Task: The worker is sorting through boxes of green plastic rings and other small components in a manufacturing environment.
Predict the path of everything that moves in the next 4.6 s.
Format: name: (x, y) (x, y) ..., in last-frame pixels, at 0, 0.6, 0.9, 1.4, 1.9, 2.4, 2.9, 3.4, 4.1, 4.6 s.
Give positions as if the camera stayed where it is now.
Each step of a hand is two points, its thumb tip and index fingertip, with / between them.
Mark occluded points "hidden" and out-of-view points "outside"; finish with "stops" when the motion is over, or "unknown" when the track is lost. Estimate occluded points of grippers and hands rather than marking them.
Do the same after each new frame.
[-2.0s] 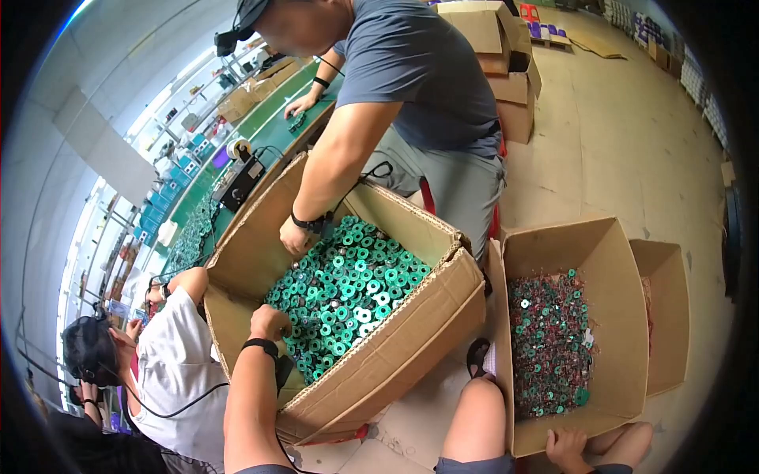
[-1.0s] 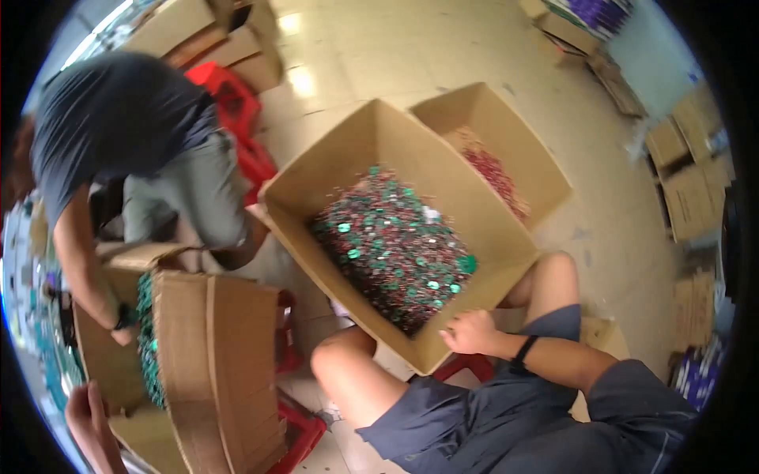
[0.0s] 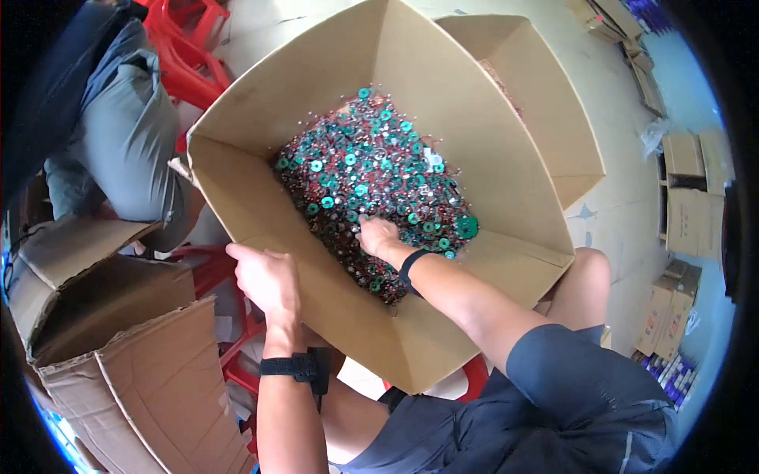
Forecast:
green ring-shaped circuit board: hidden hidden hidden hidden (527, 450) (518, 451) (514, 457) (509, 453) (511, 455) (509, 464)
short red wire: hidden hidden hidden (523, 358) (567, 442) (564, 396) (560, 406) (537, 429) (539, 433) hidden
left hand: (265, 252)/(247, 251) (266, 254)/(247, 254) (268, 253)/(246, 251) (433, 331)/(413, 277) (520, 434)/(518, 426) (516, 449)/(523, 452) (511, 450)/(518, 455) (507, 450)/(510, 452) (512, 453)/(511, 454) (512, 457)/(513, 460)
right hand: (360, 233)/(363, 224) (357, 237)/(355, 237) (365, 248)/(360, 249) (558, 327)/(540, 371) (587, 439)/(594, 391) (534, 438)/(524, 433) (528, 443)/(535, 439) (519, 444)/(522, 438) (526, 444)/(523, 440) (524, 456)/(527, 444)

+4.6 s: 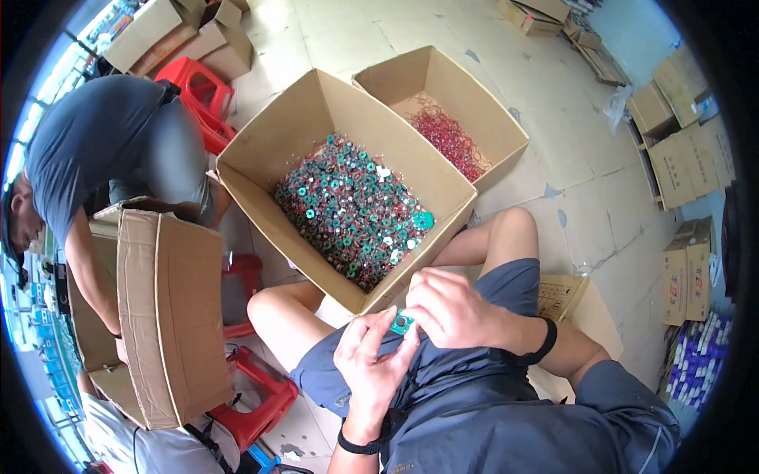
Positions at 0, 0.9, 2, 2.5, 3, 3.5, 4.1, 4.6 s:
right hand: (402, 302)/(413, 300) (399, 305)/(412, 311) (404, 295)/(414, 291) (391, 313)/(397, 303) (405, 319)/(405, 308) (396, 312)/(408, 303) (393, 320)/(403, 311) (398, 301)/(409, 301)

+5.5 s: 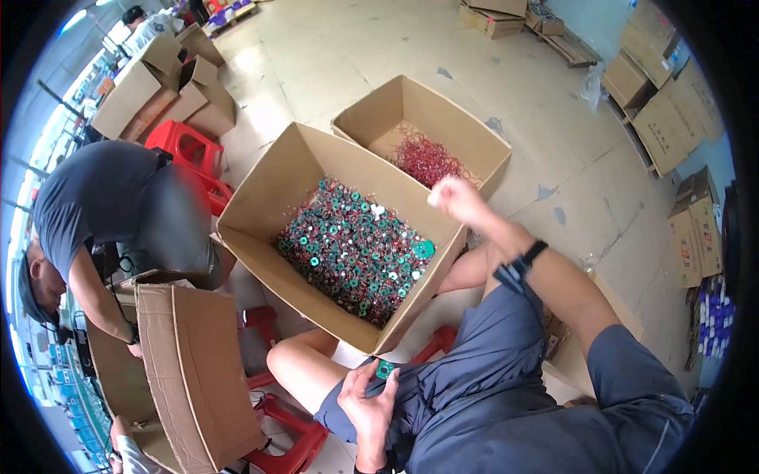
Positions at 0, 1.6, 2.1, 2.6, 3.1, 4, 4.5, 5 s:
left hand: (394, 372)/(377, 362) (128, 391)/(129, 393) (132, 390)/(136, 395) (152, 336)/(149, 335) (150, 307)/(149, 307) (109, 387)/(111, 384) (205, 404)/(207, 400) (226, 419)/(225, 414)
right hand: (428, 202)/(429, 196) (430, 319)/(421, 312) (428, 319)/(421, 313) (422, 321)/(415, 315) (424, 326)/(415, 318) (378, 379)/(382, 356) (372, 396)/(387, 364) (364, 406)/(372, 390)

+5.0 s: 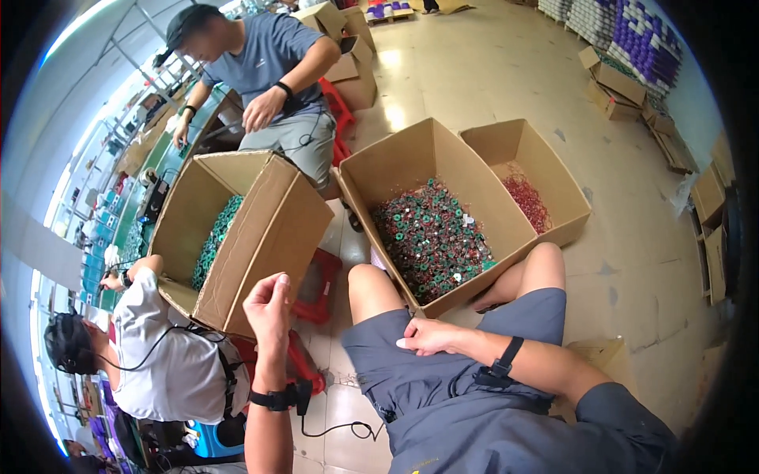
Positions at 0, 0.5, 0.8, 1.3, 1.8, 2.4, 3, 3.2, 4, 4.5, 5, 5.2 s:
green ring-shaped circuit board: hidden hidden hidden hidden hidden hidden (447, 241) (429, 262) (428, 257) (428, 254) (457, 284) (457, 287)
short red wire: hidden hidden hidden hidden hidden hidden (473, 240) (462, 257) hidden hidden hidden hidden
left hand: (284, 277)/(285, 275) (336, 337)/(343, 340) (331, 329)/(336, 332) (372, 232)/(361, 236) (379, 231)/(371, 235) (374, 231)/(366, 234) (443, 254)/(435, 232) (430, 278)/(431, 255) (494, 323)/(487, 319) (416, 256)/(432, 267) (442, 282)/(452, 272) (446, 295)/(451, 280)
right hand: (395, 345)/(407, 340) (384, 383)/(381, 370) (390, 400)/(379, 388) (462, 264)/(473, 263) (435, 261)/(426, 248) (465, 281)/(466, 282) (459, 247)/(458, 250) (450, 263)/(448, 269) (443, 216)/(442, 223) (439, 257)/(438, 260) (469, 273)/(470, 272) (474, 276)/(475, 275)

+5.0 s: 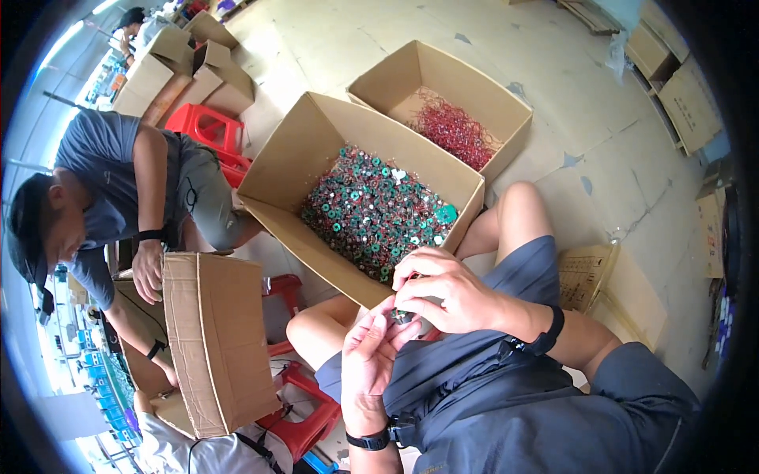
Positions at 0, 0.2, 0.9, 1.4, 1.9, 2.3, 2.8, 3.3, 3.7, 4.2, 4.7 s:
green ring-shaped circuit board: (401, 316) (402, 323) (409, 343) (408, 341) (405, 337) hidden hidden hidden hidden hidden hidden
left hand: (384, 320)/(392, 297) (394, 332)/(394, 307) (421, 348)/(400, 334) (423, 346)/(389, 326) (417, 340)/(387, 326) (399, 344)/(366, 334) (400, 324)/(370, 314) (408, 329)/(382, 316) (421, 318)/(392, 307) (420, 323)/(393, 313) (419, 325)/(394, 312)
right hand: (408, 304)/(409, 301) (416, 307)/(417, 304) (423, 327)/(429, 324) (418, 325)/(425, 326) (413, 322)/(424, 319) (398, 335)/(401, 333) (394, 307)/(400, 312) (397, 324)/(408, 317) (416, 316)/(425, 314) (414, 312)/(424, 312) (418, 308)/(427, 308)

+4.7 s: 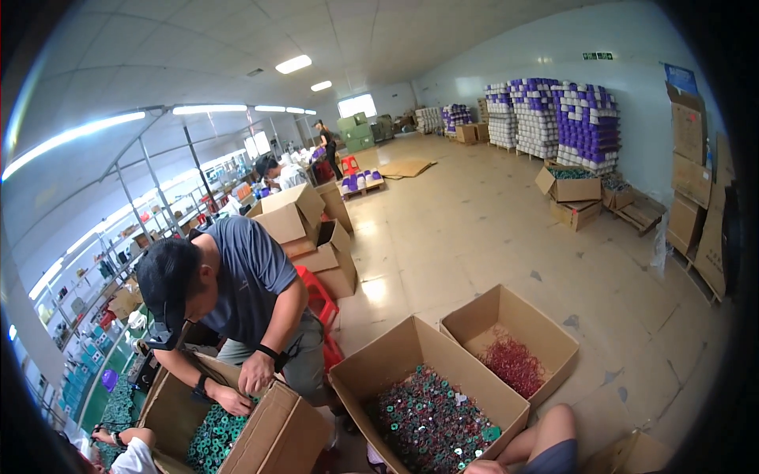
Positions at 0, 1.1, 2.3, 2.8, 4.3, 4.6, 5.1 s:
green ring-shaped circuit board: hidden outside outside outside (218, 473) hidden hidden
left hand: outside outside outside outside (223, 473)/(208, 463) (195, 448)/(192, 448) (203, 462)/(197, 462)
right hand: outside outside outside outside (481, 472)/(483, 465) (484, 468)/(483, 463) (501, 465)/(494, 464)

